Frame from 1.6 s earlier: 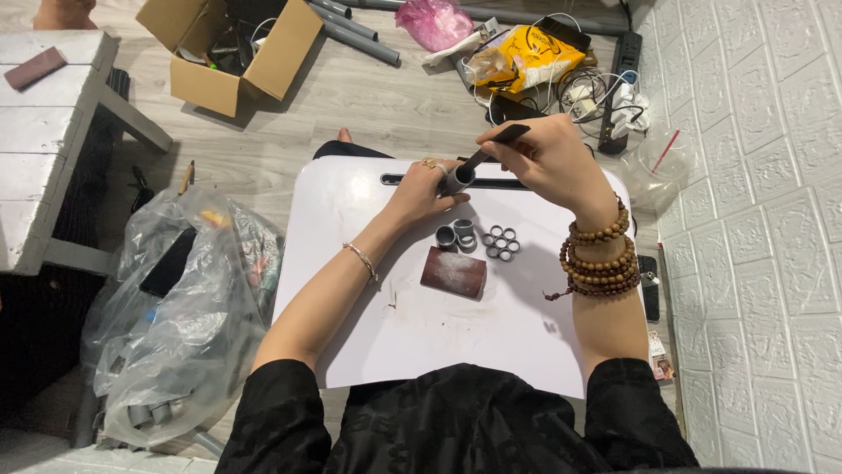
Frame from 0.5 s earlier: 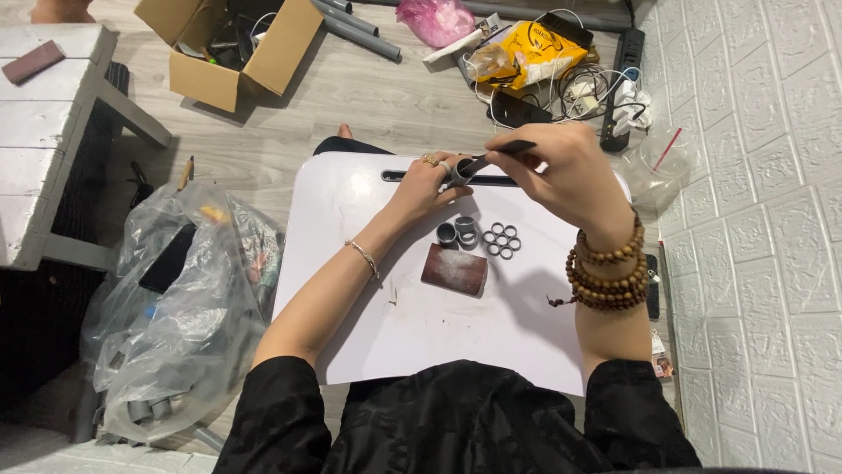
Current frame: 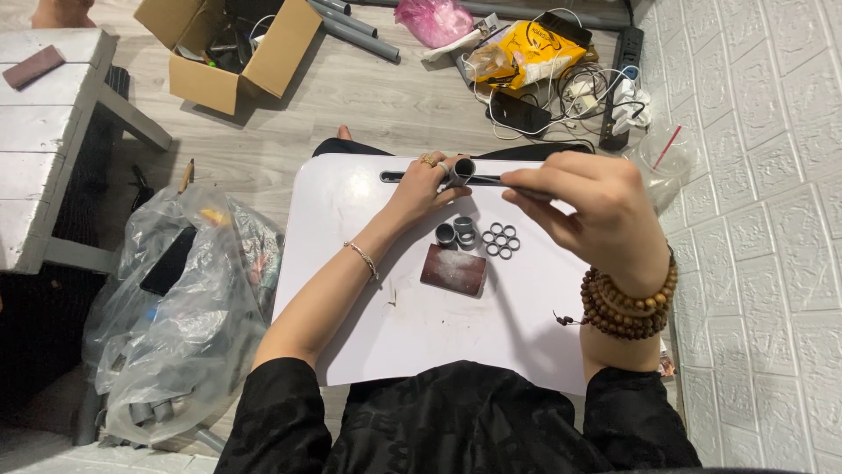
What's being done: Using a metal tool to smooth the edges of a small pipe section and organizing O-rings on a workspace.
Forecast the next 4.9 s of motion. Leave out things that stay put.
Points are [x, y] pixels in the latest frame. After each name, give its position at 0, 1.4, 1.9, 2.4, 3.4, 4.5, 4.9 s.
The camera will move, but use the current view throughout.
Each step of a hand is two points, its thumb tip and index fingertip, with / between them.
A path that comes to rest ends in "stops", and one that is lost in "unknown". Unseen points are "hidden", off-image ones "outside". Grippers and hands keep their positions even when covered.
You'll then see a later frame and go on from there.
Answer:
long flat metal file: [516, 186] [470, 153] [482, 155] [480, 156] [459, 169] [467, 156] [489, 170]
right hand: [515, 187]/[506, 184] [466, 160]/[485, 174] [482, 162]/[503, 178] [470, 159]/[464, 158] [459, 177]/[458, 176] [466, 161]/[465, 169] [489, 171]/[481, 164]

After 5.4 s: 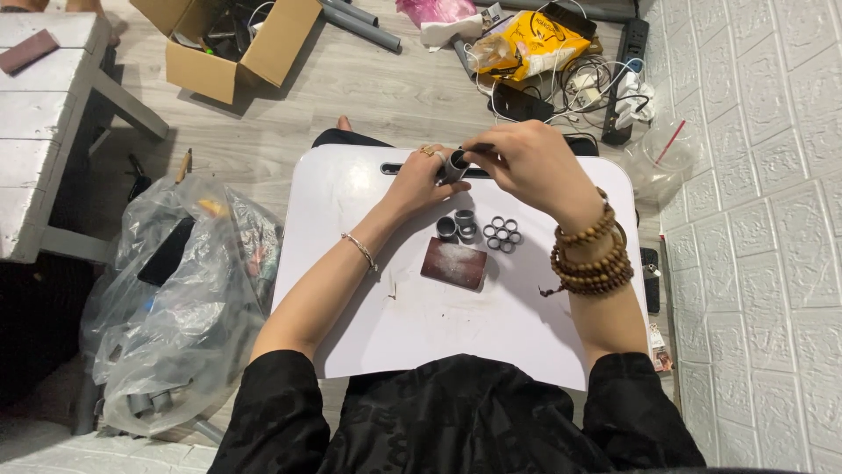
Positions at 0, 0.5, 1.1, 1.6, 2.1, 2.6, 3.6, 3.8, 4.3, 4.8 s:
short grey pipe section: [454, 165] [470, 170] [466, 170] [460, 174] [462, 179] [458, 177] [461, 157] [459, 155] [462, 158] [463, 166]
long flat metal file: [474, 150] [469, 151] [467, 151] [456, 162] [466, 171] [470, 175] [513, 111] [530, 101] [575, 90] [531, 125]
right hand: [473, 153]/[476, 158] [474, 160]/[489, 170] [470, 154]/[487, 168] [466, 164]/[473, 172] [472, 173]/[470, 171] [477, 180]/[469, 177] [524, 97]/[510, 100] [547, 80]/[528, 84] [612, 64]/[583, 68] [548, 112]/[533, 114]

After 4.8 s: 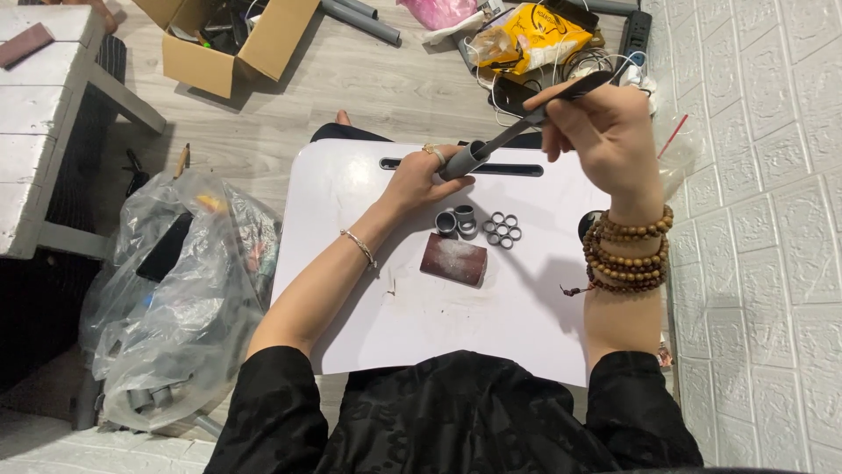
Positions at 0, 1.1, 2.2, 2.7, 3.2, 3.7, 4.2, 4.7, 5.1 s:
short grey pipe section: [463, 161] [456, 167] hidden [463, 173] [490, 183] stops
long flat metal file: [533, 118] [473, 157] [434, 171] [456, 152] [491, 143] [500, 138] stops
left hand: [470, 184]/[470, 157] [474, 184]/[467, 156] [474, 201]/[458, 189] [480, 199]/[461, 187] [477, 204]/[480, 167] [477, 207]/[480, 169] stops
right hand: [550, 106]/[534, 108] [465, 158]/[466, 165] [445, 172]/[444, 172] [462, 161]/[472, 161] [483, 131]/[499, 147] [494, 118]/[509, 136] [495, 115]/[511, 136] [493, 116]/[511, 141] [499, 121]/[506, 123]

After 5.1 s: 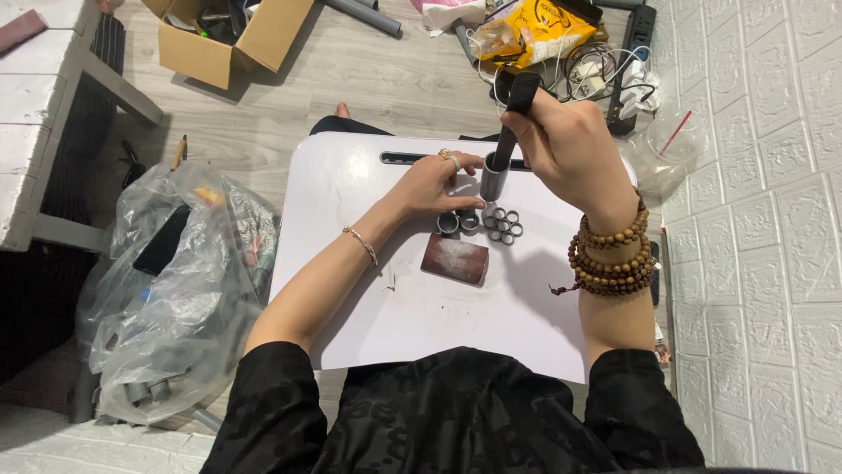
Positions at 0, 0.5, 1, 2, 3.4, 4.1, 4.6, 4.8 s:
left hand: [483, 208]/[484, 165] [482, 213]/[485, 161] [482, 223]/[475, 121] [474, 196]/[478, 130] [468, 193]/[485, 142] [471, 197]/[473, 188] stops

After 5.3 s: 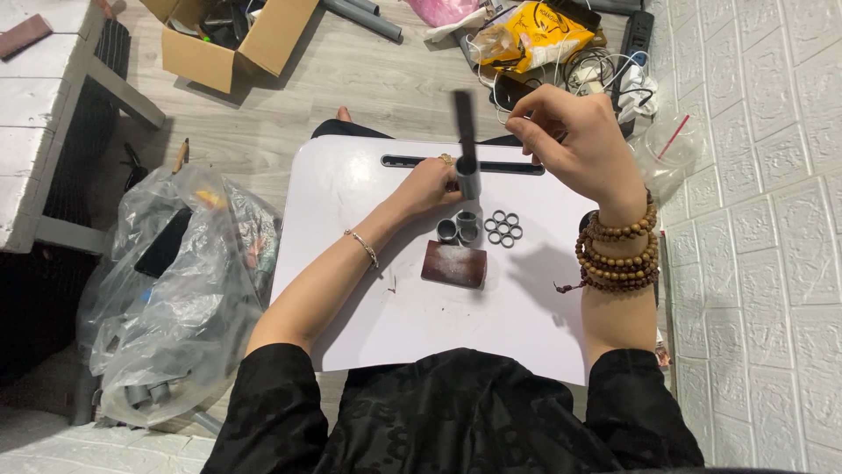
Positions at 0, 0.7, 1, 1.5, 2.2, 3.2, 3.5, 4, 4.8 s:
short grey pipe section: [468, 179] [456, 188] [457, 188] [461, 185] [475, 177] [479, 161] [480, 161] [478, 156] [480, 154]
long flat metal file: [466, 140] [423, 141] [431, 143] [446, 140] [489, 134] [492, 128] [496, 127] [491, 127] [497, 123]
left hand: [465, 196]/[465, 191] [467, 192]/[466, 193] [470, 194]/[465, 193] [472, 198]/[459, 194] [482, 213]/[468, 190] [487, 188]/[482, 172] [488, 189]/[483, 173] [491, 182]/[486, 158] [490, 181]/[487, 161]
right hand: [509, 125]/[516, 122] [438, 172]/[437, 144] [434, 154]/[444, 131] [443, 150]/[444, 152] [486, 126]/[484, 129] [489, 129]/[483, 132] [493, 128]/[487, 129] [487, 133]/[484, 133] [489, 127]/[491, 132]

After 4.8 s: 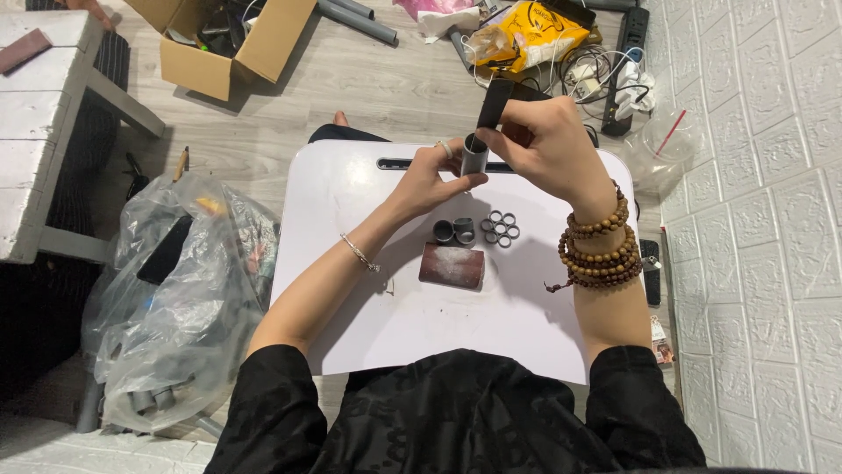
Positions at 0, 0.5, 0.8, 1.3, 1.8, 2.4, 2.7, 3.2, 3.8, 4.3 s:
short grey pipe section: [474, 155] [476, 158] [477, 158] [477, 155] [478, 159] [479, 157] [478, 157] [478, 159] [470, 179] [470, 179]
left hand: [485, 181]/[481, 162] [488, 184]/[484, 165] [491, 182]/[490, 160] [489, 179]/[487, 156] [484, 183]/[490, 159] [487, 180]/[490, 158] [488, 180]/[488, 157] [487, 182]/[487, 157] [485, 189]/[486, 157] [480, 207]/[479, 180]
right hand: [480, 127]/[483, 133] [482, 128]/[490, 137] [476, 129]/[484, 141] [497, 120]/[496, 135] [503, 135]/[501, 137] [497, 125]/[499, 141] [498, 126]/[501, 140] [498, 125]/[502, 140] [500, 125]/[500, 138] [499, 128]/[506, 143]

